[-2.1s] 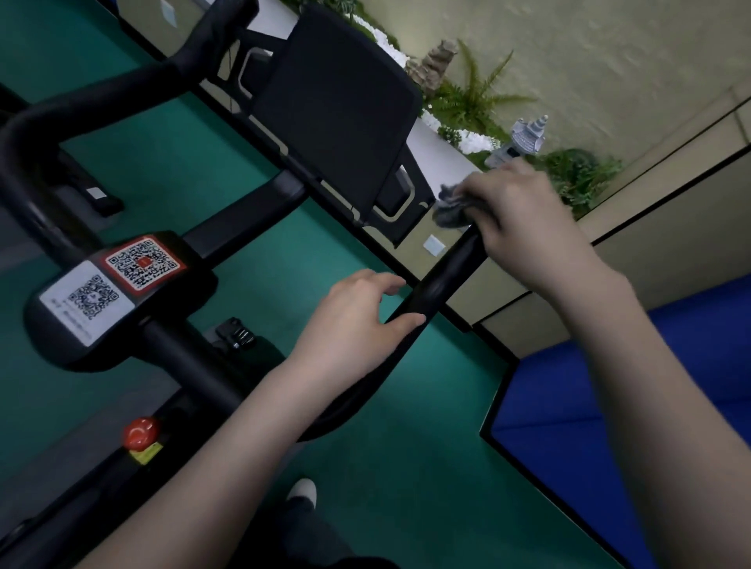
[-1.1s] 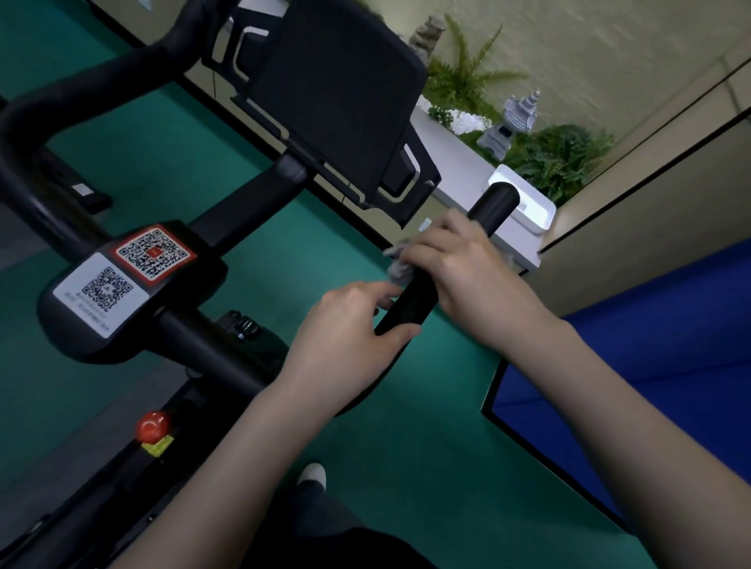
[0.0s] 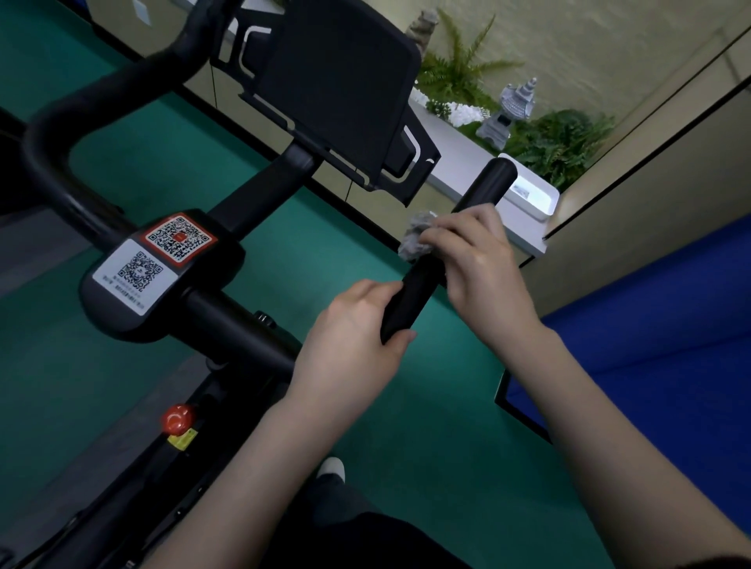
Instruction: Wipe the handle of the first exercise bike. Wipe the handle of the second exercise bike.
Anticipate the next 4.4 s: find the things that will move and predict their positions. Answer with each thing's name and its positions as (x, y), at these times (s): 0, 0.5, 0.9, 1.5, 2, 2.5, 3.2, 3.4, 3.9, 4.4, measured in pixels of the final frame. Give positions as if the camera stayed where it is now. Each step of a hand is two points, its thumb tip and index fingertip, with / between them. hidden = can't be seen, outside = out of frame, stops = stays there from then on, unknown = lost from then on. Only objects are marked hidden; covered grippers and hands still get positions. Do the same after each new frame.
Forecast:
grey cleaning cloth: (418, 236) (494, 229) (543, 331) (623, 412) (693, 475) (712, 451) (624, 282) (594, 250) (576, 190) (506, 134)
left hand: (414, 329)/(404, 282) (424, 304)/(405, 262) (491, 316)/(484, 279) (563, 389)/(553, 350) (595, 435)/(578, 392) (603, 418)/(587, 379) (539, 298)/(515, 280) (521, 282)/(495, 268) (527, 217)/(503, 208) (457, 170)/(434, 167)
right hand: (439, 245)/(426, 241) (517, 247)/(508, 226) (549, 328)/(550, 309) (628, 410)/(631, 390) (697, 472)/(694, 455) (719, 449)/(717, 436) (630, 280)/(625, 272) (598, 249)/(592, 240) (578, 186)/(572, 180) (507, 130)/(502, 125)

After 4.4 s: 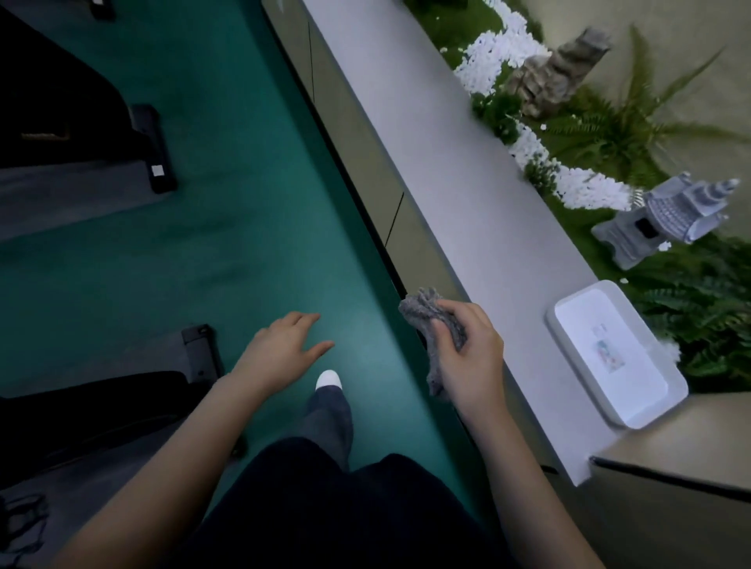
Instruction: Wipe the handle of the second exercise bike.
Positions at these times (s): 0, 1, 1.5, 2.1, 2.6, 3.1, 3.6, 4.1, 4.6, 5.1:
grey cleaning cloth: (432, 325) (276, 54) outside outside outside outside outside outside outside outside
left hand: (331, 337)/(317, 308) (234, 142)/(213, 151) (183, 71)/(163, 87) (44, 27)/(28, 49) outside outside outside outside outside outside
right hand: (438, 317)/(433, 302) (276, 50)/(267, 43) outside outside outside outside outside outside outside outside

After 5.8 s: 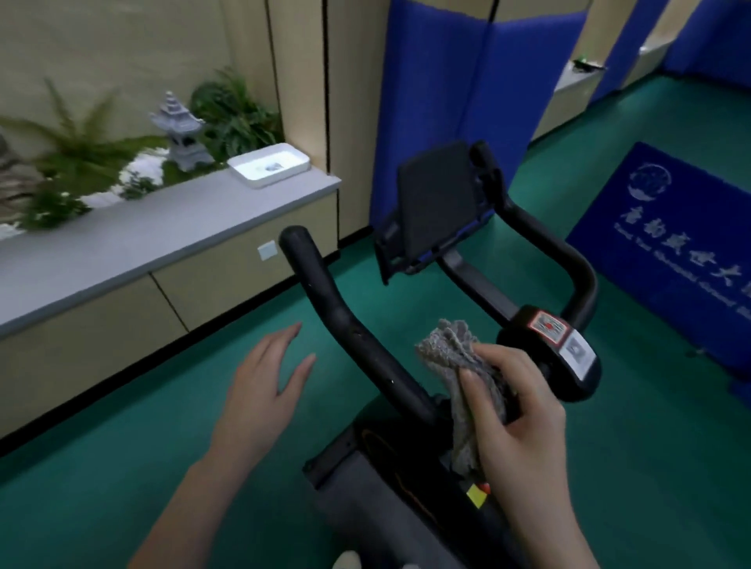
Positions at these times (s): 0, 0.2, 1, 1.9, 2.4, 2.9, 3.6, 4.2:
grey cleaning cloth: (460, 373) (404, 297) (317, 253) (329, 271) (333, 281) (346, 298) (320, 279) (287, 274)
left hand: (314, 356)/(302, 323) (298, 303)/(283, 273) (305, 268)/(290, 245) (303, 273)/(288, 248) (302, 272)/(290, 251) (301, 272)/(287, 249) (311, 286)/(294, 261) (339, 316)/(324, 311)
right hand: (459, 370)/(459, 354) (407, 297)/(399, 277) (321, 233)/(315, 216) (340, 257)/(333, 241) (338, 253)/(324, 246) (339, 266)/(319, 268) (336, 279)/(320, 267) (306, 264)/(286, 269)

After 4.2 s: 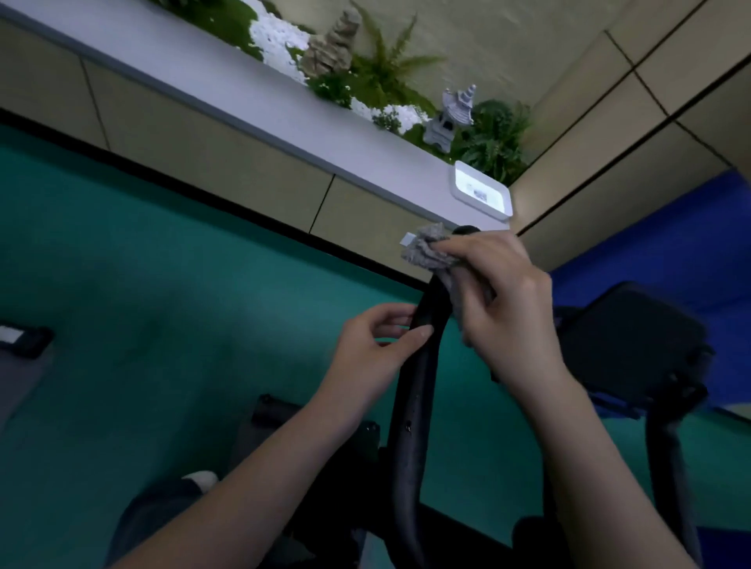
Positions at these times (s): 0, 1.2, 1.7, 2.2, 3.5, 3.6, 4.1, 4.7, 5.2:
grey cleaning cloth: (437, 253) (397, 288) (402, 302) (494, 227) (439, 328) (439, 334) (440, 370) (451, 384) (434, 389)
left hand: (428, 328)/(423, 311) (433, 337)/(425, 329) (419, 341)/(414, 324) (425, 338)/(422, 315) (413, 337)/(423, 309) (412, 336)/(421, 310) (399, 314)/(419, 298) (457, 314)/(446, 309) (461, 307)/(445, 308)
right hand: (459, 262)/(440, 248) (434, 285)/(400, 281) (439, 310)/(413, 294) (516, 229)/(513, 207) (463, 307)/(446, 289) (460, 312)/(450, 291) (452, 348)/(439, 330) (455, 374)/(462, 356) (435, 369)/(443, 355)

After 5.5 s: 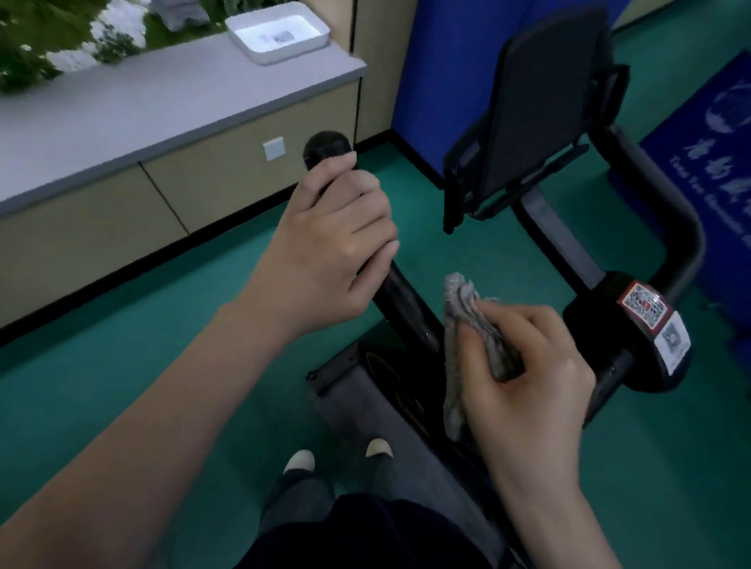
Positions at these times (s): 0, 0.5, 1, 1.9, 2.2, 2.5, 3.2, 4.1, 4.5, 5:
grey cleaning cloth: (468, 336) (471, 352) (403, 287) (432, 341) (456, 343) (464, 323) (487, 361) (529, 406) (532, 450) (464, 391)
left hand: (390, 224)/(376, 233) (388, 219)/(375, 233) (387, 219)/(378, 227) (389, 241)/(392, 233) (416, 286)/(413, 275) (420, 291)/(413, 286) (426, 295)/(421, 293) (452, 317)/(440, 324) (438, 312)/(442, 303) (404, 286)/(416, 283)
right hand: (470, 326)/(471, 305) (480, 355)/(491, 339) (403, 306)/(415, 275) (435, 337)/(445, 314) (465, 333)/(463, 304) (466, 305)/(456, 293) (463, 328)/(452, 323) (537, 413)/(548, 392) (536, 466)/(552, 463) unknown

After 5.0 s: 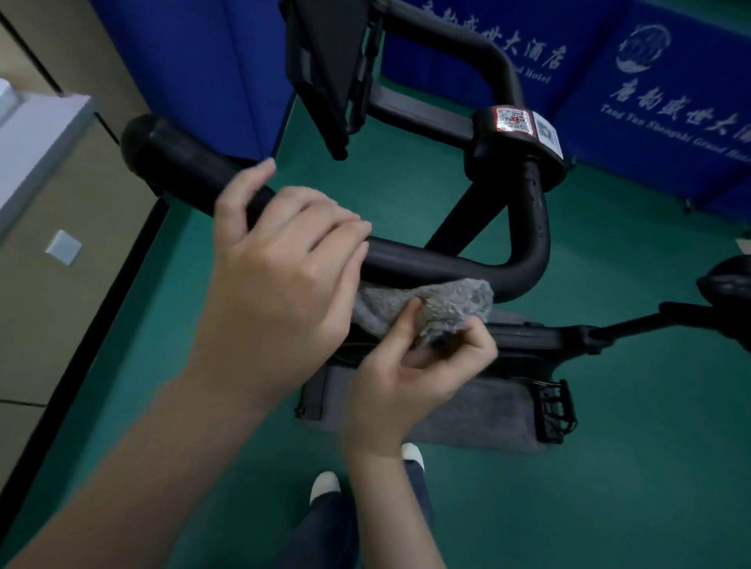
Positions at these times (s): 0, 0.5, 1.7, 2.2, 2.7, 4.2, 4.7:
grey cleaning cloth: (466, 284) (385, 285) (519, 277) (538, 247) (514, 223) (537, 163) (553, 201)
left hand: (353, 234)/(356, 227) (331, 227)/(333, 229) (472, 250)/(458, 247) (474, 249)/(467, 253) (472, 247)/(467, 258) (546, 237)/(516, 247) (546, 238)/(521, 244)

